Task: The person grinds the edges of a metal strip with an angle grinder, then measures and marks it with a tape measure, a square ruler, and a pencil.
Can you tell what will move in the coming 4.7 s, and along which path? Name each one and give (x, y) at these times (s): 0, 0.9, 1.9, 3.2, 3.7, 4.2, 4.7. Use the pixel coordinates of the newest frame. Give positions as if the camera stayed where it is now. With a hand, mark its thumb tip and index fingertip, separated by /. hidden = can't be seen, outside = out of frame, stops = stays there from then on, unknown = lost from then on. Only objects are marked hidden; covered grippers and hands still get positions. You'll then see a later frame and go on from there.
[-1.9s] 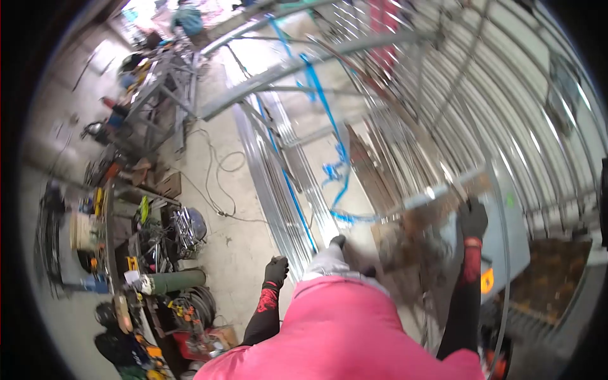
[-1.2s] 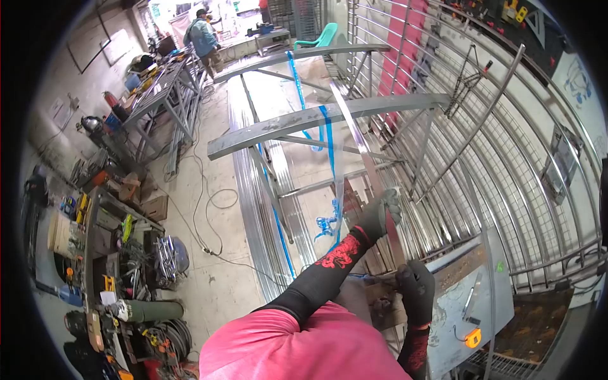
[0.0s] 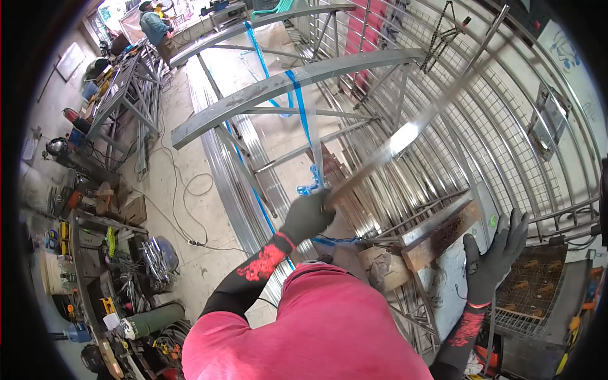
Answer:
long shiny metal strip: (399, 141) (395, 155) (414, 187) (400, 164) stops
orange tape measure: (475, 294) (475, 294) (475, 294) (484, 304) (434, 304) (400, 289) (418, 302)
left hand: (332, 211)/(329, 196) (363, 199)/(359, 185) (321, 238)/(320, 238) (380, 299)/(378, 287) (438, 320)/(454, 296) (406, 291)/(403, 266) (424, 305)/(419, 289)
right hand: (475, 231)/(503, 213) (425, 237)/(436, 234) (417, 207)/(436, 200) (485, 302)/(486, 295) (427, 303)/(435, 282) (439, 297)/(452, 275) (403, 313)/(428, 278)

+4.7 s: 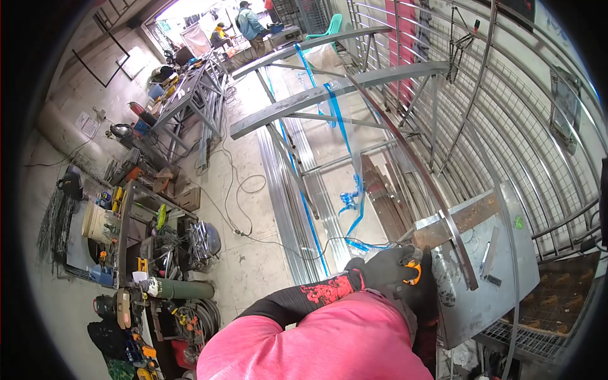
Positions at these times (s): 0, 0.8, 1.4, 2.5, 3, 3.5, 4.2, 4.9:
orange tape measure: (411, 272) (409, 289) (437, 320) (461, 344) (473, 318) (473, 328) (459, 325) (466, 318)
left hand: (415, 273)/(414, 260) (414, 271)/(413, 263) (327, 160)/(346, 163) (386, 127)/(388, 130) (388, 119)/(391, 124) (372, 133)/(376, 140) (484, 259)/(487, 261) (485, 263)/(487, 255)
right hand: (396, 284)/(425, 249) (411, 281)/(416, 258) (437, 310)/(434, 306) (468, 338)/(475, 334) (482, 320)/(489, 317) (480, 308)/(479, 309) (469, 306)/(470, 307) (479, 301)/(477, 299)

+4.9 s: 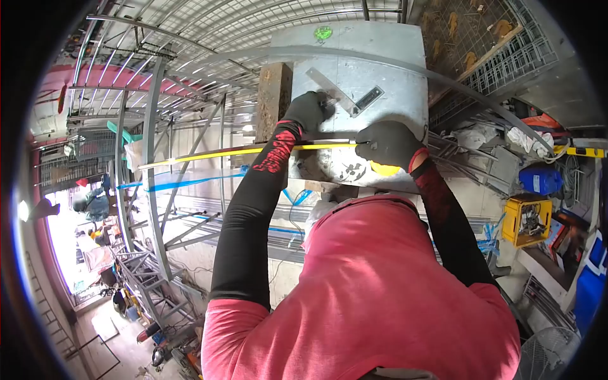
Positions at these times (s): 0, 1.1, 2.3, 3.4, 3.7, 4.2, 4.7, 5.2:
white and red marker pen: (328, 102) hidden (222, 152) (203, 193) (203, 185) (215, 158) (251, 148) (258, 149)
left hand: (331, 108)/(327, 100) (327, 117)/(323, 115) (220, 156)/(216, 147) (195, 185)/(194, 174) (194, 185)/(197, 168) (226, 161)/(234, 159) (264, 153)/(269, 148) (271, 153)/(275, 146)
right hand: (360, 151)/(362, 147) (364, 145)/(357, 139) (365, 151)/(357, 146) (356, 148)/(358, 148) (356, 147)/(361, 148) (363, 148)/(355, 136) (364, 146)/(358, 135) (366, 147)/(361, 136)

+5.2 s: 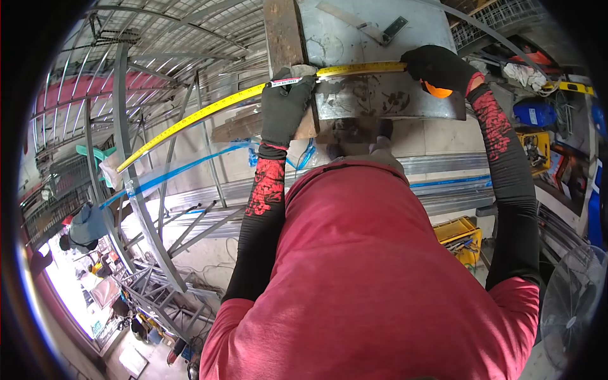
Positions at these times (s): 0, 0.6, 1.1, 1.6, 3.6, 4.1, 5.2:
orange tape measure: (437, 88) (437, 88) (437, 87) (436, 87) (458, 103) (396, 154) (418, 78)
white and red marker pen: (285, 83) (292, 85) (294, 85) (293, 86) (177, 162) (183, 185) (283, 67)
left hand: (309, 81)/(310, 74) (314, 86)/(314, 79) (317, 83)/(310, 81) (317, 83)/(313, 77) (189, 141)/(178, 135) (180, 187)/(175, 171) (302, 83)/(307, 72)
right hand: (414, 70)/(403, 60) (412, 68)/(401, 59) (412, 66)/(403, 59) (412, 66)/(403, 59) (411, 76)/(408, 63) (352, 145)/(349, 131) (411, 39)/(413, 24)

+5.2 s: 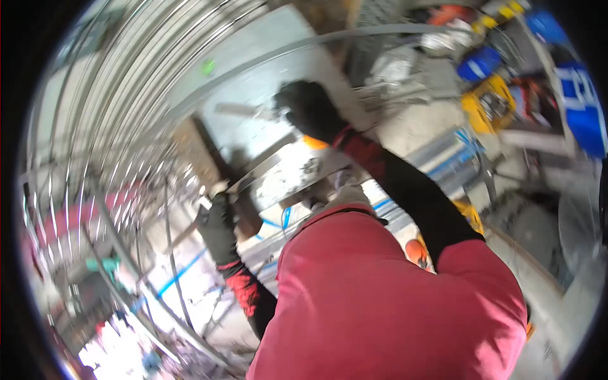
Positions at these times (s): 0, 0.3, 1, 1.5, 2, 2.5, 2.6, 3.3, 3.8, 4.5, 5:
metal square ruler: (252, 111) (252, 111) (250, 115) (215, 106) (233, 212) (248, 203) (247, 203) (249, 211) stops
white and red marker pen: (205, 202) (214, 222) (221, 258) (226, 267) (245, 249) (262, 231) (263, 230) (261, 240) (263, 239) (262, 239) (220, 249)
left hand: (224, 207)/(223, 196) (233, 220)/(231, 209) (227, 250)/(229, 241) (231, 262)/(234, 252) (254, 248)/(256, 237) (270, 232)/(263, 228) (270, 231)/(260, 225) (264, 239)/(262, 235) (267, 239)/(262, 236) (266, 239)/(262, 235) (220, 242)/(221, 231)
right hand: (287, 115)/(280, 100) (254, 115)/(244, 109) (279, 107)/(274, 103) (229, 72)/(231, 64) (211, 169)/(220, 168) (240, 177)/(226, 172) (247, 188)/(227, 179) (251, 185)/(232, 192) stops

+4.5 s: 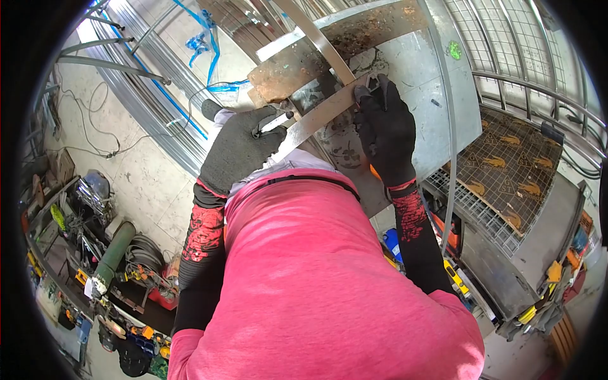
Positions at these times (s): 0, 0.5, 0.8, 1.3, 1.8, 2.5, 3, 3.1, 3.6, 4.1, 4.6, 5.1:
metal square ruler: (331, 108) (329, 111) (337, 105) (341, 105) (338, 107) (337, 106) (359, 104) (359, 103) (351, 100) (336, 105) stops
white and red marker pen: (275, 123) (278, 67) (321, 66) (324, 69) (320, 70) (310, 106) (326, 102) (327, 103) (324, 96) (299, 109) stops
left hand: (285, 136)/(275, 118) (305, 75)/(315, 71) (344, 77)/(354, 69) (349, 81)/(347, 78) (345, 82)/(336, 81) (308, 119)/(310, 103) (330, 120)/(331, 111) (331, 119)/(332, 113) (325, 113)/(325, 107) (301, 123)/(300, 109) stops
right hand: (369, 111)/(361, 87) (367, 113)/(361, 89) (365, 115)/(363, 91) (364, 114)/(362, 92) (364, 113)/(362, 92) (368, 115)/(366, 86) (390, 150)/(388, 123) (390, 145)/(398, 114) (373, 123)/(396, 83) (372, 109)/(364, 85) stops

